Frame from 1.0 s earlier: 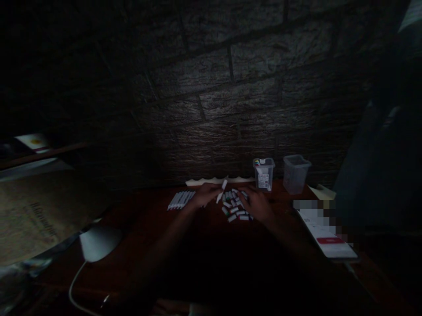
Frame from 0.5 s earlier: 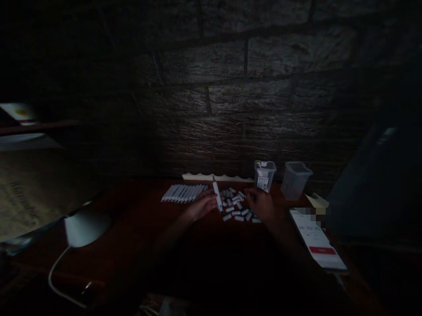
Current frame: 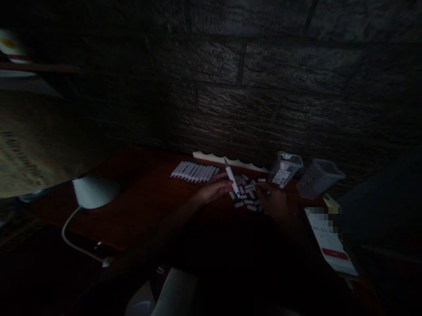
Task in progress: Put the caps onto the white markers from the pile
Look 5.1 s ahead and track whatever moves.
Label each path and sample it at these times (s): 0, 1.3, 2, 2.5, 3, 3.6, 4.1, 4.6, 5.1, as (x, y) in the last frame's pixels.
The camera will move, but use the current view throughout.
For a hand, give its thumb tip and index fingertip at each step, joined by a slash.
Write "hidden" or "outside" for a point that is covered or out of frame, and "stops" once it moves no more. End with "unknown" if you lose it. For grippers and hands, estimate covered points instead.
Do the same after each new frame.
white marker: (232, 178) (229, 176) (228, 174) (238, 189) (238, 185) (277, 182) (278, 188) (282, 184) (280, 184)
white marker cap: hidden hidden (250, 184) (246, 183) (243, 184) (240, 186) (241, 190) (233, 192) (242, 193)
left hand: (232, 183)/(234, 177) (230, 180)/(230, 175) (228, 176)/(229, 170) (238, 193)/(242, 184) (240, 192)/(243, 186) (242, 194)/(241, 185) (245, 197)/(244, 189) (240, 198)/(242, 191) (243, 202)/(246, 199)
right hand: (259, 188)/(255, 187) (254, 187)/(252, 185) (251, 189)/(251, 181) (248, 187)/(248, 186) (241, 197)/(241, 194) (263, 184)/(263, 184) (260, 186)/(260, 180) (265, 181)/(264, 184) (265, 181)/(264, 183)

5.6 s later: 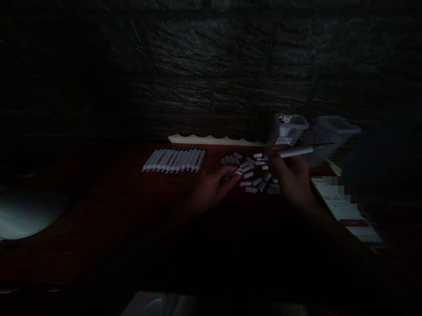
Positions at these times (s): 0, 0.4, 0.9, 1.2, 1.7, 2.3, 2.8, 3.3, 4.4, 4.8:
white marker: (293, 153) (286, 161) (272, 172) (295, 156) (283, 167) (292, 157) (283, 163) (299, 150) (273, 150) (299, 151)
white marker cap: (239, 172) (235, 172) (235, 175) (238, 174) (238, 175) (237, 173) (237, 175) (239, 174) (232, 166) (235, 170)
right hand: (270, 153)/(267, 153) (261, 161)/(259, 159) (250, 175)/(247, 171) (271, 156)/(268, 155) (258, 169)/(256, 167) (270, 156)/(267, 153) (257, 167)/(256, 167) (272, 153)/(269, 152) (266, 160)/(271, 135) (270, 158)/(263, 157)

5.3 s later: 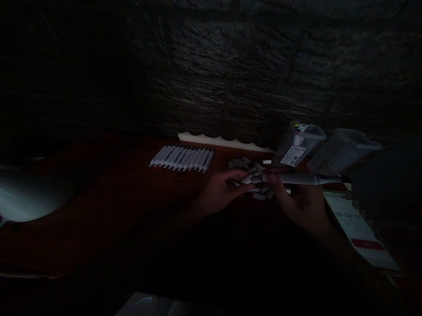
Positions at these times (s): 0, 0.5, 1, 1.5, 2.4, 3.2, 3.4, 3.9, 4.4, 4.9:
white marker: (297, 179) (312, 166) (311, 175) (292, 181) (302, 177) (300, 171) (303, 171) (302, 164) stops
white marker cap: (247, 180) (251, 180) (247, 179) (246, 179) (245, 179) (247, 177) (247, 178) (236, 163) (231, 161) (240, 173)
left hand: (255, 188)/(254, 181) (256, 188)/(255, 181) (255, 187)/(252, 180) (254, 187)/(251, 181) (252, 186)/(249, 180) (253, 185)/(250, 181) (252, 184)/(251, 179) (240, 170)/(237, 161) (235, 164)/(230, 160) (237, 176)/(239, 175)
right hand: (269, 180)/(264, 174) (286, 165)/(282, 160) (280, 173)/(274, 171) (267, 182)/(261, 177) (271, 177)/(269, 173) (276, 171)/(274, 163) (278, 169)/(274, 163) (278, 165)/(273, 171) (281, 161)/(276, 172) (282, 161)/(276, 170)

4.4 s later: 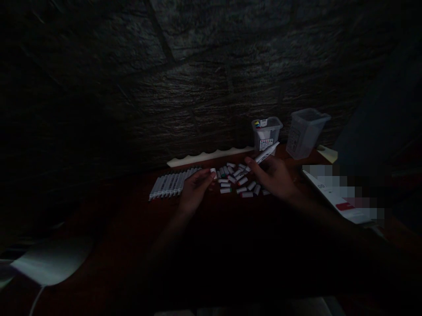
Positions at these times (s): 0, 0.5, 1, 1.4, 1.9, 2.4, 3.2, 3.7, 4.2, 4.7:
white marker: (264, 155) (265, 155) (265, 155) (265, 155) (264, 157) (252, 167) (247, 172) (218, 164) (214, 168) (223, 170)
white marker cap: (213, 173) (225, 180) hidden hidden hidden hidden hidden hidden hidden hidden
white marker cap with blue end: (226, 190) (226, 190) (226, 190) (227, 191) (223, 179) (226, 183) (229, 188) (219, 189) (210, 190) (214, 194)
left hand: (216, 175)/(213, 172) (223, 184)/(225, 182) (229, 192)/(234, 186) (228, 195)/(233, 187) (225, 184)/(225, 177) (230, 188)/(230, 179) (232, 191)/(233, 182) (221, 177)/(223, 176) (215, 173)/(220, 172) (221, 176)/(231, 179)
right hand: (248, 161)/(251, 170) (249, 160)/(250, 168) (248, 162)/(249, 170) (248, 162)/(251, 171) (246, 163)/(246, 170) (237, 177)/(235, 176) (242, 166)/(242, 182) (249, 176)/(248, 178) (261, 181)/(257, 180) (267, 184)/(267, 179)

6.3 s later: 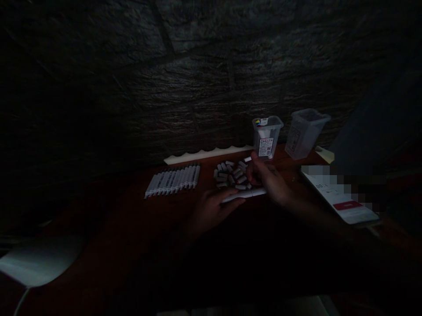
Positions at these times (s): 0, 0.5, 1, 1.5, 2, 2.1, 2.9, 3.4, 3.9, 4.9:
white marker: (245, 194) (246, 198) (242, 185) (235, 176) (235, 177) (235, 177) (228, 176) (228, 175) (233, 175) (256, 150)
white marker cap with blue end: (228, 199) (229, 202) (226, 197) (223, 193) (223, 195) (223, 194) (218, 197) (218, 198) (219, 185) (280, 137)
white marker cap with blue end: (261, 190) (260, 195) (253, 177) (249, 160) (250, 162) (249, 161) hidden hidden (221, 171) (226, 180)
left hand: (242, 202)/(242, 196) (243, 206)/(244, 196) (235, 188)/(234, 204) (230, 181)/(235, 187) (231, 183)/(236, 186) (231, 182)/(237, 186) (226, 183)/(232, 177) (225, 180)/(230, 176) (228, 185)/(231, 177) (230, 185)/(228, 179)
right hand: (255, 152)/(250, 181) (256, 158)/(256, 187) (255, 150)/(246, 172) (250, 157)/(248, 163) (251, 156)/(252, 164) (251, 157)/(250, 165) (232, 179)/(230, 178) (236, 172)/(234, 176) (234, 183)/(233, 177) (247, 167)/(242, 156)

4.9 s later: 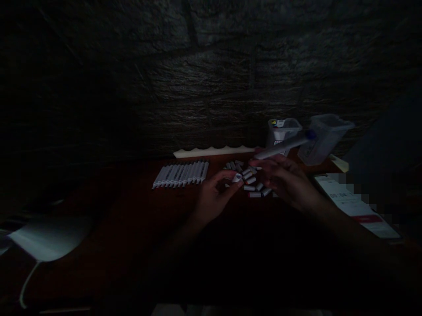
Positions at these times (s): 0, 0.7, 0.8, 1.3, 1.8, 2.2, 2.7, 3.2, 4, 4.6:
white marker: (274, 150) (273, 172) (273, 173) (292, 159) (275, 173) (290, 158) (291, 157) (286, 164) (285, 163) (279, 164)
white marker cap with blue end: (303, 138) (301, 164) (301, 170) (325, 154) (303, 168) (320, 156) (320, 143) (318, 156) (314, 165) (310, 151)
right hand: (263, 166)/(257, 155) (249, 179)/(250, 176) (252, 177)/(251, 174) (267, 160)/(268, 161) (250, 181)/(250, 178) (270, 158)/(270, 157) (269, 157)/(267, 163) (261, 169)/(259, 166) (264, 168)/(259, 162) (260, 168)/(258, 168)

